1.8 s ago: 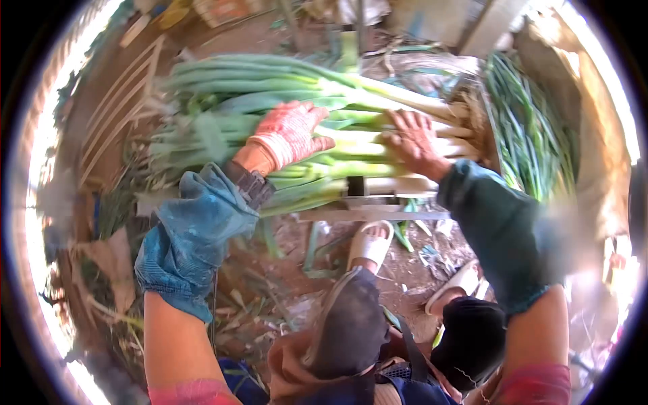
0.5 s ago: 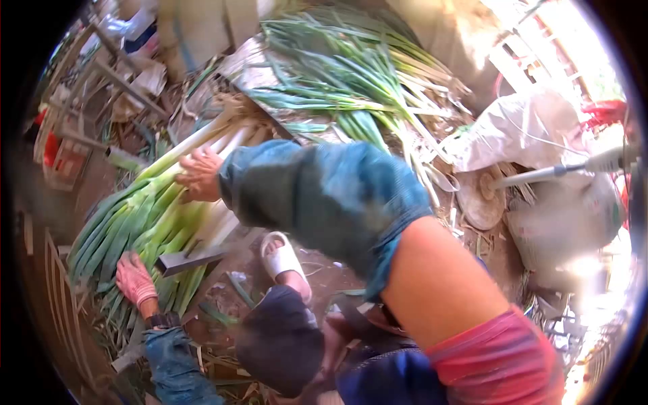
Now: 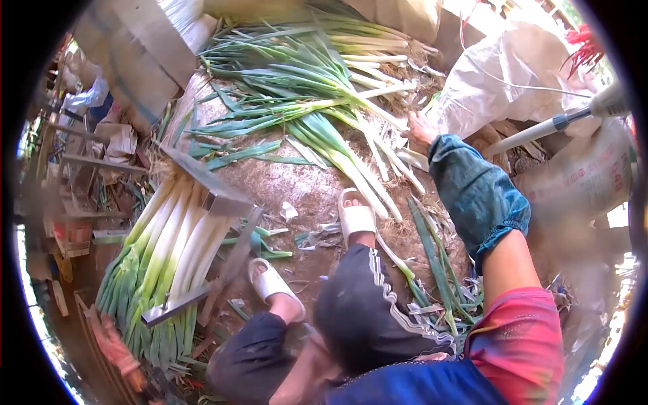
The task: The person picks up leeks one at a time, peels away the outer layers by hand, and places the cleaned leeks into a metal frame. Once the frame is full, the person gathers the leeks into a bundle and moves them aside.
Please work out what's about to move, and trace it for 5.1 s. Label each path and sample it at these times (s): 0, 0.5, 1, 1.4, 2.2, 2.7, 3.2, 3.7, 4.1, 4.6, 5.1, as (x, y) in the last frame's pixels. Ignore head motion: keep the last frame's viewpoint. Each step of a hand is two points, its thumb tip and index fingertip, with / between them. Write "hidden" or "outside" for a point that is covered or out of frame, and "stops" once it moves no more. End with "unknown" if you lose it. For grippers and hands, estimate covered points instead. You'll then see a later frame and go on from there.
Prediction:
leek with curved white stalk: (370, 124) (330, 132) (288, 194) (301, 185) (278, 178) (292, 177) (275, 170) stops
leek with straight white stalk: (347, 99) (347, 99) (352, 98) (329, 106) (274, 166) (287, 167) (278, 165) stops
long leek: (326, 103) (326, 103) (326, 103) (326, 103) (301, 111) (324, 140) (380, 129) (153, 184) (161, 320) (175, 292) (174, 292)
left hand: (105, 313)/(94, 305) (319, 162)/(318, 165) (311, 187)/(311, 186) (324, 177)/(326, 173) (307, 174)/(306, 179) (288, 138)/(289, 145) (360, 150)/(373, 161) (98, 206)/(114, 184) (152, 355)/(147, 347) (173, 313)/(148, 301) (168, 311)/(161, 294)
right hand: (399, 134)/(407, 112) (375, 168)/(372, 152) (375, 152)/(379, 147) (373, 169)/(366, 161) (380, 114)/(378, 106) (424, 186)/(414, 182) (452, 223)/(439, 226) (311, 230)/(296, 201) (181, 249)/(179, 244) (200, 239)/(188, 234) (185, 208)/(173, 197)

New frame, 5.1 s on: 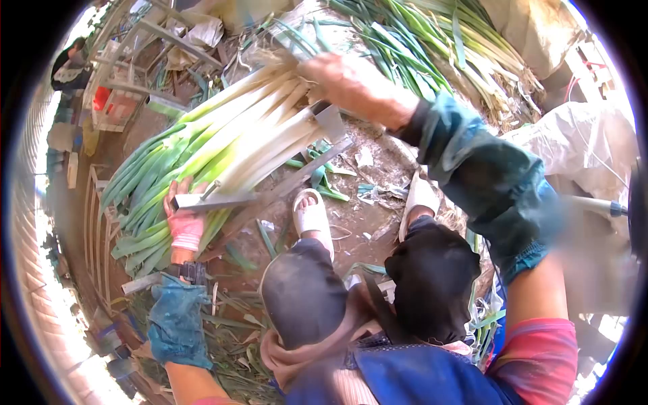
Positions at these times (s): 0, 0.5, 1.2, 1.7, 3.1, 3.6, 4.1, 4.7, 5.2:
leek with curved white stalk: (370, 114) (370, 114) (370, 114) (370, 114) (370, 114) (370, 114) (370, 114) (392, 107) (386, 121)
leek with straight white stalk: (375, 111) (375, 111) (375, 111) (375, 111) (375, 111) (375, 111) (375, 111) (402, 98) (391, 121)
thick leafy leek: (431, 128) (431, 128) (431, 128) (433, 128) (452, 120) (446, 106) (423, 100) (429, 101) (408, 119)
long outer leek leaf: hidden hidden hidden hidden (399, 118) (425, 58) (346, 137) (330, 237) (329, 208)
left hand: (200, 206)/(201, 185) (204, 203)/(205, 186) (160, 229)/(141, 206) (424, 148)/(407, 141) (418, 107)/(415, 98) (505, 97)/(507, 88) (450, 152)/(436, 142) (358, 244)/(354, 244) (416, 148)/(415, 155)
right hand: (309, 94)/(299, 78) (263, 132)/(259, 125) (466, 132)/(464, 129) (425, 159)/(424, 154) (493, 194)/(474, 194) (471, 179)/(460, 169) (440, 162)/(439, 157) (458, 167)/(450, 145) (440, 187)/(437, 164)

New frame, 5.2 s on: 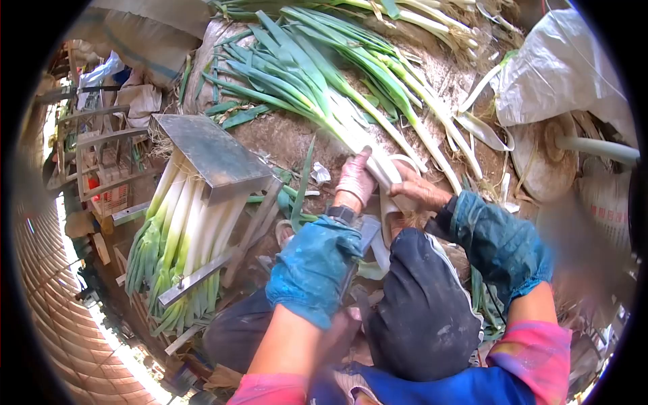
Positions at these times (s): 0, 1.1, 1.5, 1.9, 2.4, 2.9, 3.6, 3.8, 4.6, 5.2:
leek with curved white stalk: (326, 126) (84, 276) (161, 259) (170, 247) hidden hidden hidden hidden hidden hidden
leek with straight white stalk: (333, 120) (80, 246) (163, 234) (172, 222) hidden hidden hidden hidden hidden hidden
thick leafy leek: (342, 117) (72, 308) (141, 263) (145, 246) (109, 286) (141, 228) (146, 230) (144, 243) (144, 243) hidden
left hand: (363, 150)/(371, 152) (84, 302)/(79, 284) (146, 285)/(132, 277) (170, 270)/(155, 259) (113, 295)/(105, 289) (148, 232)/(142, 232) (154, 228)/(156, 235) (140, 237)/(145, 233) (122, 291)/(113, 286) (179, 286)/(152, 269)
right hand: (405, 189)/(393, 161) (128, 278)/(101, 263) (187, 203)/(180, 188) (189, 190)/(183, 180) (132, 235)/(128, 227) (186, 173)/(188, 170) (169, 196)/(165, 186) (172, 199)/(164, 194) (173, 198)/(167, 191) (192, 222)/(192, 220)

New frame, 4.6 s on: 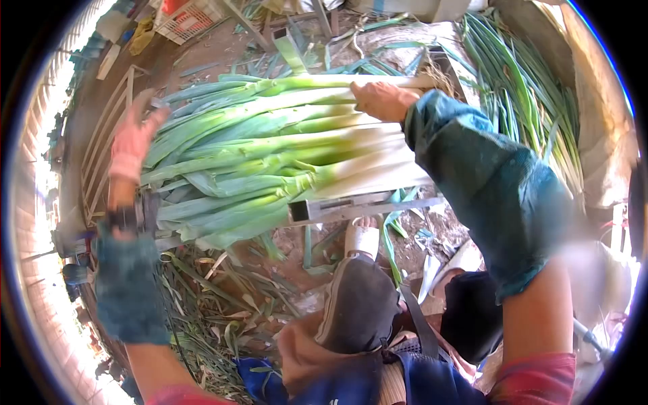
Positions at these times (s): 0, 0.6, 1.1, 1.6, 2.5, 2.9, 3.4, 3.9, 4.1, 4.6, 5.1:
leek with dark leaves: hidden hidden hidden hidden (518, 223) (494, 196) (501, 220) (502, 238) (501, 238) (509, 241) (503, 237)
leek with bushy roots: hidden hidden hidden hidden (526, 234) (505, 217) (506, 221) (508, 242) (507, 242) (515, 243) (509, 241)
slender leek: hidden hidden hidden hidden hidden (528, 237) (528, 237) (528, 237) (520, 221) (535, 235) (508, 238)
left hand: (167, 117)/(149, 97) (264, 190)/(256, 138) (272, 182)/(284, 132) (308, 168)/(312, 150) (289, 160)/(299, 142) (338, 105)/(338, 76) (527, 249)/(530, 236) (501, 257)/(493, 257) (504, 261)/(499, 259) (513, 263)/(510, 259) (506, 258)/(503, 257)
right hand: (357, 106)/(354, 92) (396, 162)/(384, 155) (408, 175)/(406, 166) (413, 191)/(421, 180) (526, 239)/(523, 238) (486, 234)/(487, 233) (493, 264)/(498, 260) (499, 286)/(495, 279) (509, 273)/(513, 271) (513, 297)/(507, 281) (511, 277)/(513, 274)

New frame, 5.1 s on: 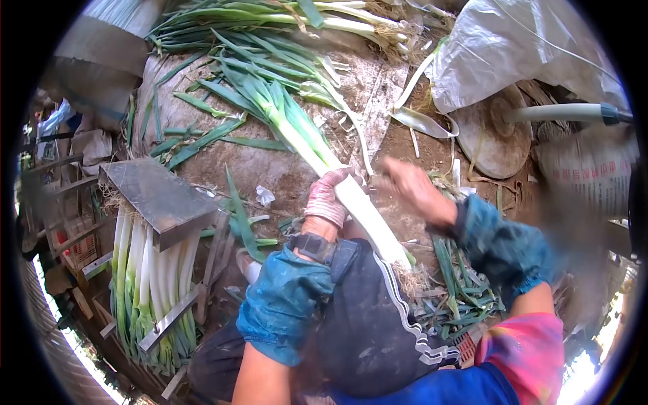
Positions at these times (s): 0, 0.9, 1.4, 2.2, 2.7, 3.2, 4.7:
leek with dark leaves: (316, 162) hidden hidden (352, 154) (352, 154) (322, 151) (107, 317)
leek with bushy roots: (326, 157) hidden hidden (357, 149) (357, 149) (335, 145) (100, 316)
slender leek: (329, 152) (361, 166) (342, 165) (300, 167) (323, 176) (313, 155) (127, 290)
left hand: (344, 176)/(353, 172) (357, 130)/(363, 134) (343, 135)/(345, 134) (255, 111)/(266, 113) (322, 168)/(323, 172) (344, 165)/(324, 157) (119, 327)/(110, 312)
right hand: (375, 190)/(384, 175) (433, 255)/(426, 249) (365, 174)/(357, 176) (426, 207)/(435, 181) (371, 212)/(389, 179) (358, 228)/(358, 199) (135, 264)/(114, 237)

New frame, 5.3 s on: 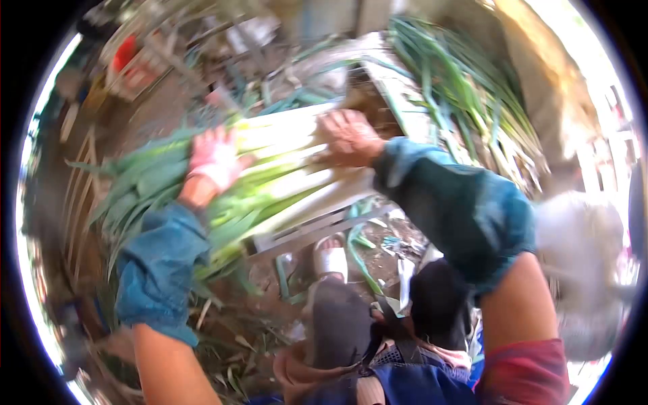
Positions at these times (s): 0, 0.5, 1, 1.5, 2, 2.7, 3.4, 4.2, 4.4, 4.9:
bunch of unpeeled leeks: (484, 127) (484, 127) (484, 127) (482, 131) (480, 126) (495, 173) (516, 227) (443, 170) (438, 167) (438, 166)
left hand: (250, 158)/(231, 132) (243, 178)/(235, 135) (232, 178)/(229, 138) (227, 178)/(228, 140) (237, 179)/(232, 140) (241, 172)/(237, 131) (502, 207)/(504, 203) (460, 230)/(459, 228) (444, 230)/(441, 232) (432, 233)/(429, 233)
right hand: (315, 161)/(321, 116) (409, 130)/(415, 91) (501, 169)/(515, 153) (496, 165)/(503, 155) (500, 168)/(504, 155) (508, 218)/(492, 209) (527, 305)/(523, 271) (447, 221)/(439, 209) (443, 211)/(435, 206) (466, 210)/(457, 207)

